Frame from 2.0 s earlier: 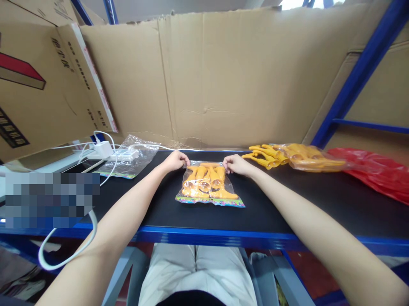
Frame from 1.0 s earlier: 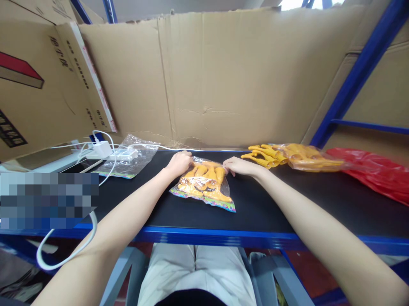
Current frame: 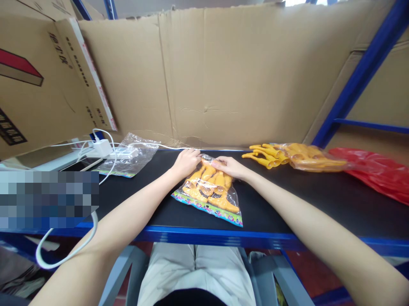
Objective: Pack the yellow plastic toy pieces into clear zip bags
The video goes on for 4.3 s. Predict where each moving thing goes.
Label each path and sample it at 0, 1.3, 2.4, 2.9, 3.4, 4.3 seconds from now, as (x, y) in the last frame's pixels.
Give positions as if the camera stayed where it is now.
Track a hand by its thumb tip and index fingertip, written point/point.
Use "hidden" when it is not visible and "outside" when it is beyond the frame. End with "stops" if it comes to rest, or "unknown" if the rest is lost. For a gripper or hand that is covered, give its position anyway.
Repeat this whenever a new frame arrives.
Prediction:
clear bag full of yellow toys: (210, 189) hidden hidden (310, 150) stops
clear zip bag with colorful header: (128, 156) (128, 156) (128, 156) (128, 156) (136, 155) (199, 151)
yellow plastic toy hammer: (256, 158) (256, 158) (256, 158) (256, 158) (256, 158) (242, 158)
left hand: (200, 159)/(199, 160) (182, 159)/(187, 161) (185, 161)/(189, 162) (174, 158)/(173, 151) (177, 158)/(167, 157) (200, 166)/(203, 166)

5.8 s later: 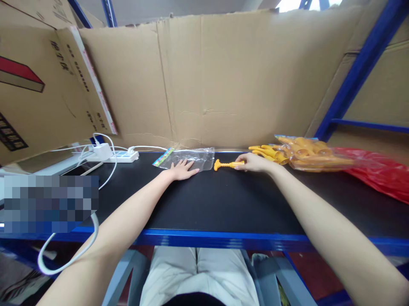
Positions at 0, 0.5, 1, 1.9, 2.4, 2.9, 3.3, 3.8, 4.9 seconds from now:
clear zip bag with colorful header: (187, 159) (189, 161) (193, 162) (186, 162) (195, 164) (203, 163) (209, 164) (213, 165) (214, 164)
yellow plastic toy hammer: (229, 165) (225, 162) (221, 167) (212, 166) (202, 170) (210, 167) (206, 165) (203, 167) (201, 168)
left hand: (200, 169)/(194, 161) (202, 171)/(196, 163) (205, 169)/(201, 162) (206, 167)/(207, 170) (190, 151)/(187, 151) unknown
right hand: (234, 169)/(236, 168) (231, 165)/(233, 164) (228, 171)/(228, 168) (216, 169)/(215, 166) (209, 177)/(208, 171) (216, 173)/(220, 174) (217, 171)/(215, 168) (216, 173)/(213, 167) (213, 175)/(211, 169)

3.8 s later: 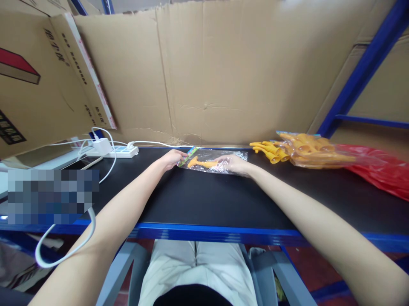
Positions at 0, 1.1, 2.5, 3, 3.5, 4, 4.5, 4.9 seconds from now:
clear zip bag with colorful header: (213, 161) (215, 159) (196, 159) stops
yellow plastic toy hammer: (203, 163) (201, 164) (190, 165) stops
yellow plastic toy piece: hidden hidden hidden hidden (264, 150) (251, 149) (241, 152) (236, 152)
yellow plastic toy piece: hidden hidden hidden hidden hidden (249, 155) (242, 158) (238, 155)
right hand: (216, 168)/(213, 163) (213, 171)/(211, 165) (251, 156)/(254, 150) (258, 160)/(259, 159) (259, 159)/(260, 157) (254, 163)/(251, 162) (251, 164)/(249, 162) (245, 157)/(246, 153)

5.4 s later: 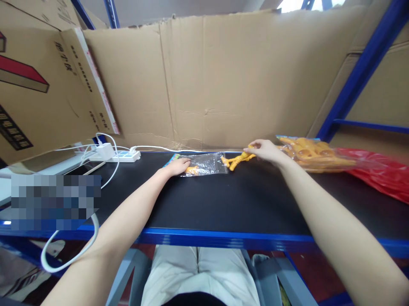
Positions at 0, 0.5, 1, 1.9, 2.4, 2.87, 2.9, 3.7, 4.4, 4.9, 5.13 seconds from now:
clear zip bag with colorful header: (198, 164) (194, 163) (197, 164) (210, 172) (212, 173) (212, 174) (212, 174) (209, 170) (195, 164) (202, 167) (202, 167)
yellow plastic toy hammer: (191, 170) (187, 168) (189, 169) (200, 177) (203, 178) (203, 177) (203, 177) (199, 174) (188, 169) (193, 173) (193, 173)
yellow plastic toy piece: (242, 158) (239, 146) (216, 163) (212, 168) (210, 164) (210, 165) (210, 165) (206, 162) (193, 157) (197, 159) (198, 160)
left hand: (191, 161)/(191, 160) (187, 161)/(189, 160) (189, 162)/(190, 160) (203, 167)/(205, 161) (206, 168)/(209, 161) (206, 168)/(209, 162) (206, 168)/(209, 162) (201, 166)/(203, 161) (189, 161)/(190, 157) (194, 163)/(197, 162) (195, 160)/(196, 160)
right hand: (244, 151)/(248, 150) (244, 136)/(247, 133) (223, 162)/(225, 160) (218, 175)/(220, 173) (214, 169)/(216, 167) (213, 170)/(219, 168) (213, 170)/(220, 168) (223, 166)/(221, 167) (241, 164)/(244, 166) (248, 166)/(248, 165) (243, 158)/(243, 157)

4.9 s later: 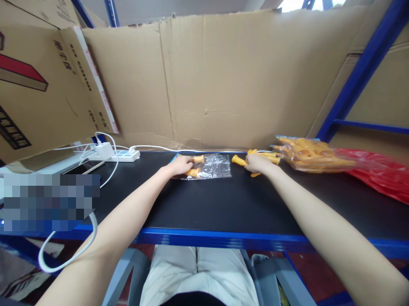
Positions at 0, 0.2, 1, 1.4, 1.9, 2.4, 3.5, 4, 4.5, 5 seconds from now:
clear zip bag with colorful header: (201, 167) (201, 167) (206, 172) (207, 173) (206, 172) (208, 173) (210, 171) (209, 171) (211, 169) (213, 170)
yellow plastic toy piece: (197, 159) (197, 159) (203, 163) (203, 166) (203, 168) (204, 168) (202, 167) (200, 166) (200, 163) (202, 163)
yellow plastic toy piece: (243, 163) (238, 154) (224, 165) (223, 166) (222, 166) (214, 166) (208, 164) stops
left hand: (193, 163)/(197, 162) (195, 159)/(196, 160) (200, 163)/(203, 161) (201, 163)/(202, 164) (201, 162)/(202, 166) (201, 160)/(201, 159) (197, 156)/(196, 156) (190, 151)/(193, 154) (188, 148)/(193, 153) (186, 148)/(192, 154)
right hand: (248, 166)/(248, 165) (242, 158)/(242, 157) (229, 166)/(228, 169) (227, 167)/(227, 169) (223, 167)/(225, 170) (220, 170)/(217, 168) (217, 170)/(215, 160) (213, 175)/(217, 159) (217, 171)/(216, 171) (212, 170)/(207, 163)

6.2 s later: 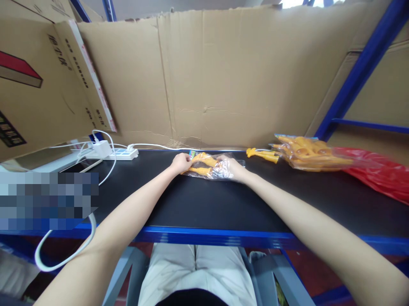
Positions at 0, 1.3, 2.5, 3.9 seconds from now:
clear zip bag with colorful header: (214, 167) (195, 161) stops
yellow plastic toy hammer: (199, 171) (189, 167) stops
yellow plastic toy piece: (204, 160) (192, 157) stops
yellow plastic toy piece: (210, 160) (199, 157) stops
yellow plastic toy piece: (265, 156) (259, 153) (245, 161) (233, 166)
yellow plastic toy piece: (264, 152) (261, 150) (244, 154) (243, 154)
left hand: (191, 163)/(190, 165) (186, 158)/(189, 157) stops
right hand: (215, 170)/(216, 163) (255, 152)/(257, 144) (248, 163)/(247, 164) (240, 173)/(239, 171)

